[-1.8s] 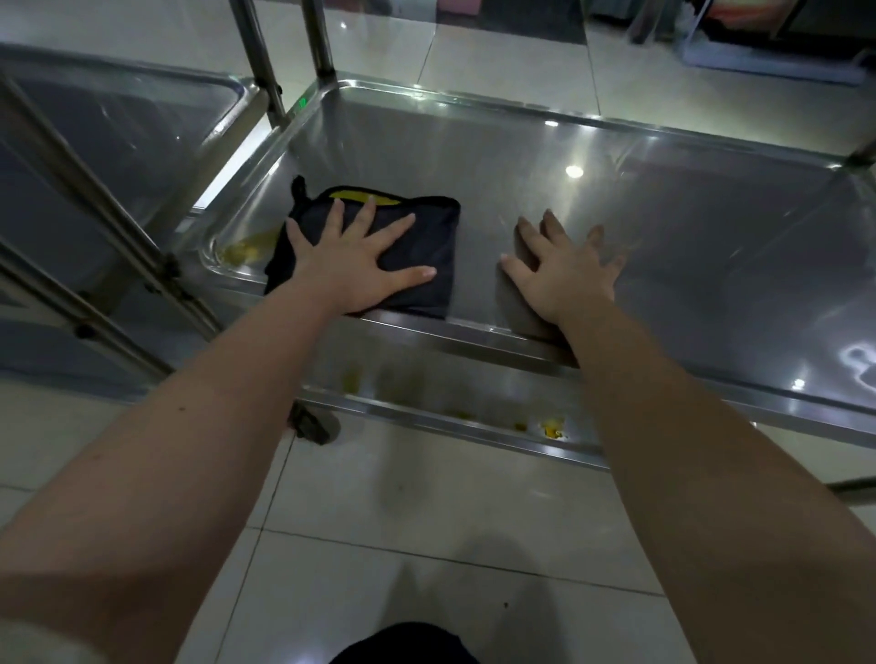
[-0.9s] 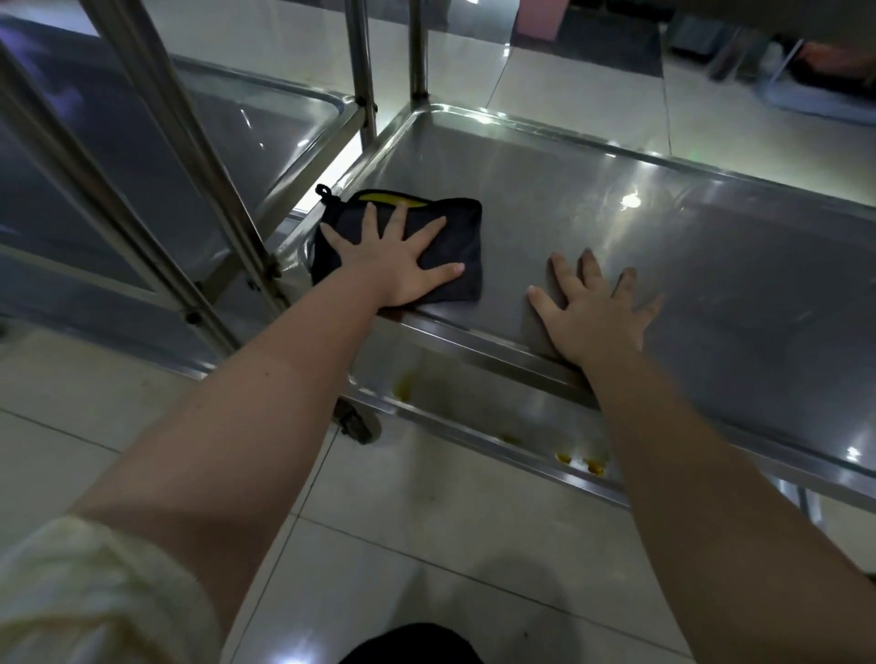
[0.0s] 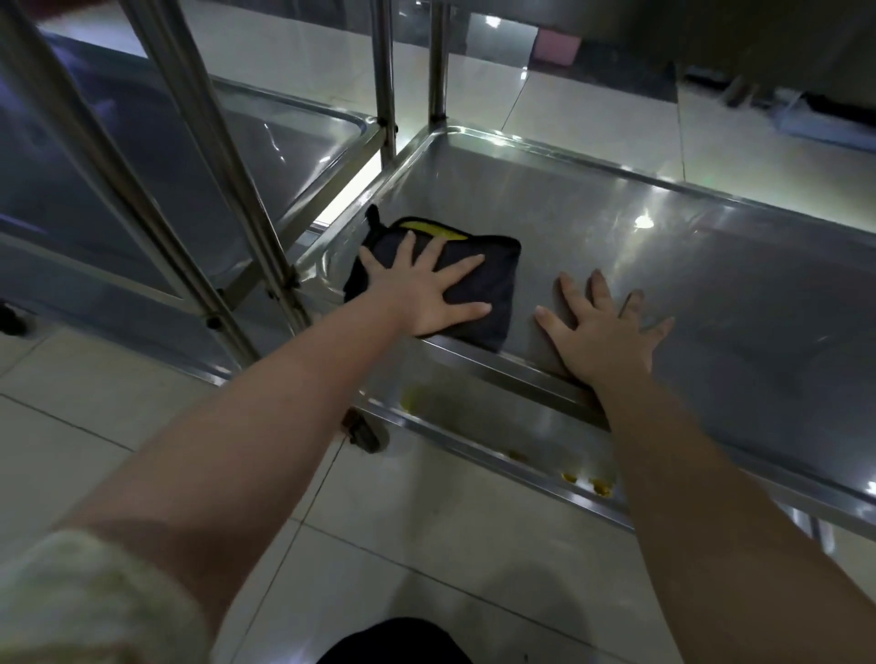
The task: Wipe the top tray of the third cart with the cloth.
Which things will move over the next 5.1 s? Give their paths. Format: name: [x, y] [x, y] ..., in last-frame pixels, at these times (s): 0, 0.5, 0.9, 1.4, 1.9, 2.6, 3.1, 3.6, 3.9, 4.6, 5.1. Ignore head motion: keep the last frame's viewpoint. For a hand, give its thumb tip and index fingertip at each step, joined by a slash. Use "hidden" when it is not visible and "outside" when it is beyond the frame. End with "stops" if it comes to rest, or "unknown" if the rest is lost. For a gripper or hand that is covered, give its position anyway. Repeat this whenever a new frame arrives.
dark grey and yellow cloth: [438, 281] [390, 272] [600, 339] [509, 302] [783, 403] [800, 413] outside outside [758, 603] [739, 532] [729, 497]
left hand: [485, 305]/[476, 254] [446, 299]/[433, 245] [671, 386]/[651, 318] [576, 335]/[556, 277] [831, 424]/[808, 382] [761, 406]/[783, 372] outside [713, 633]/[746, 631] [730, 567]/[749, 563] [705, 526]/[696, 489] [656, 472]/[659, 440]
right hand: [540, 306]/[564, 272] [674, 354]/[695, 321] [720, 365]/[746, 334] [796, 403]/[827, 371] [856, 438]/[854, 413] outside outside outside [801, 615]/[794, 597] [744, 565]/[750, 552] [684, 475]/[710, 450]

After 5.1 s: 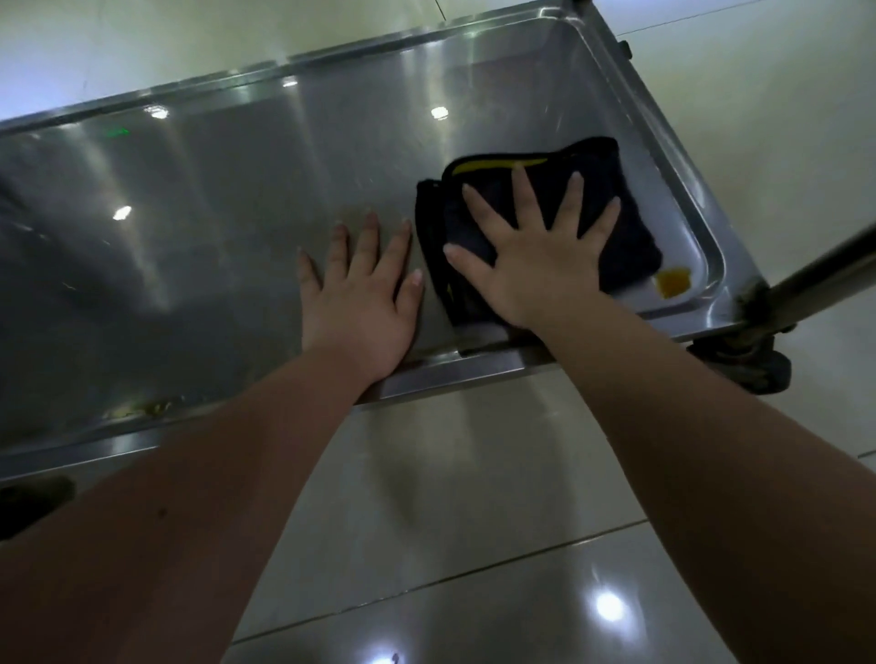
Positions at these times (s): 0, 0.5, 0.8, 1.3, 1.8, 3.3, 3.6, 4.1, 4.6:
dark grey and yellow cloth: [534, 233] [523, 244] [548, 254] [516, 289] [593, 265] [377, 237] [361, 171] [398, 294] [307, 308]
left hand: [413, 269]/[401, 216] [406, 267]/[395, 215] [401, 267]/[396, 217] [391, 269]/[389, 222] [269, 295]/[266, 246] [257, 292]/[244, 241] [260, 289]/[248, 237] [256, 294]/[247, 241] [313, 286]/[312, 223]
right hand: [449, 244]/[475, 178] [432, 257]/[459, 191] [468, 275]/[489, 204] [423, 321]/[448, 242] [498, 280]/[534, 210] [301, 267]/[325, 202] [285, 196]/[315, 143] [320, 324]/[350, 248] [347, 254]/[379, 205]

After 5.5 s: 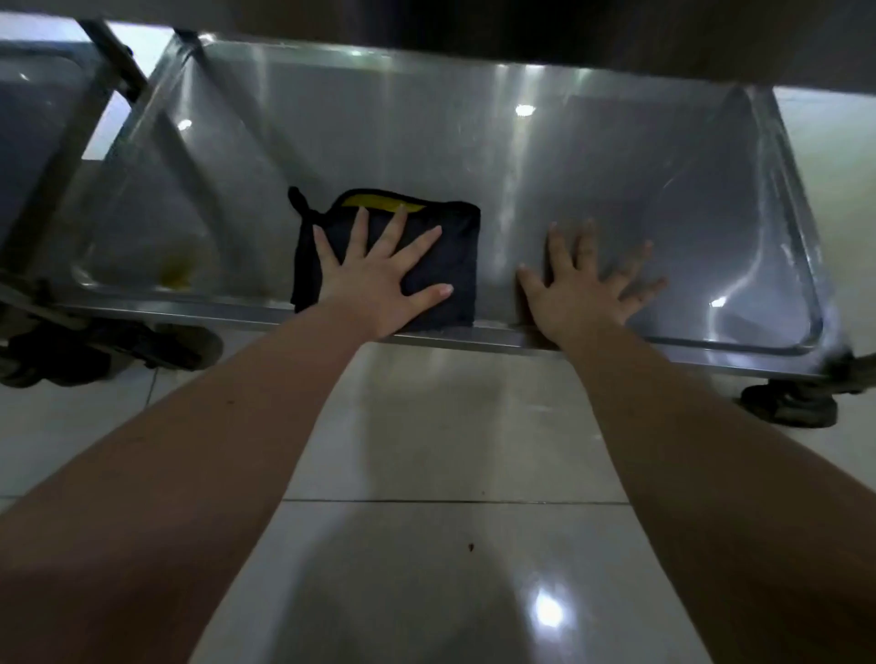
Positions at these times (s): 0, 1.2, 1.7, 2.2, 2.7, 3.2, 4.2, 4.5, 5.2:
dark grey and yellow cloth: [389, 263] [234, 240] [211, 249] [211, 245] [193, 173] [142, 262] [158, 262] [292, 269] [536, 284]
left hand: [448, 283]/[434, 222] [307, 258]/[285, 197] [275, 272]/[260, 209] [276, 259]/[260, 197] [259, 188]/[241, 136] [214, 278]/[194, 215] [229, 282]/[212, 224] [367, 292]/[342, 228] [459, 247]/[455, 203]
right hand: [519, 261]/[553, 221] [418, 267]/[437, 222] [421, 269]/[439, 225] [319, 251]/[329, 207] [313, 251]/[321, 207] [311, 252]/[322, 209] [395, 295]/[389, 256] [560, 300]/[565, 253] [467, 279]/[480, 231]

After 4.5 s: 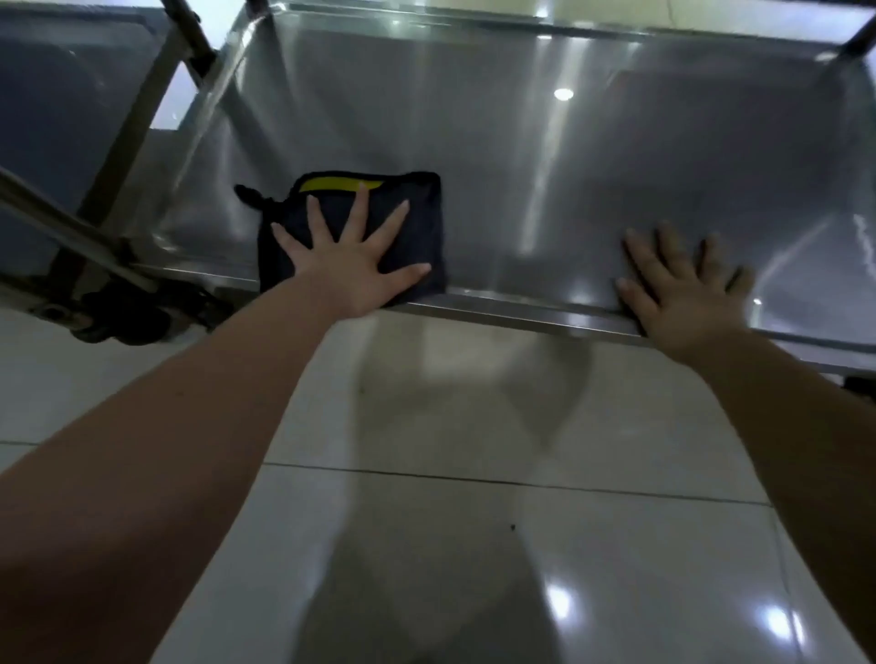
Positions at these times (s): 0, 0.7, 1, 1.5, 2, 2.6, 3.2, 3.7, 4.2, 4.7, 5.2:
dark grey and yellow cloth: [353, 238] [599, 265] [804, 279] [637, 264] [790, 288] [619, 283] [699, 366] hidden hidden hidden hidden
left hand: [427, 264]/[403, 199] [523, 222]/[520, 177] [550, 240]/[551, 199] [526, 232]/[531, 190] [533, 236]/[535, 197] [605, 378]/[597, 288] [579, 388]/[609, 343] unknown
right hand: [622, 283]/[630, 234] [529, 256]/[544, 207] [733, 263]/[755, 217] [573, 256]/[590, 205] [718, 267]/[751, 221] [636, 335]/[623, 288] [814, 421]/[780, 341] unknown

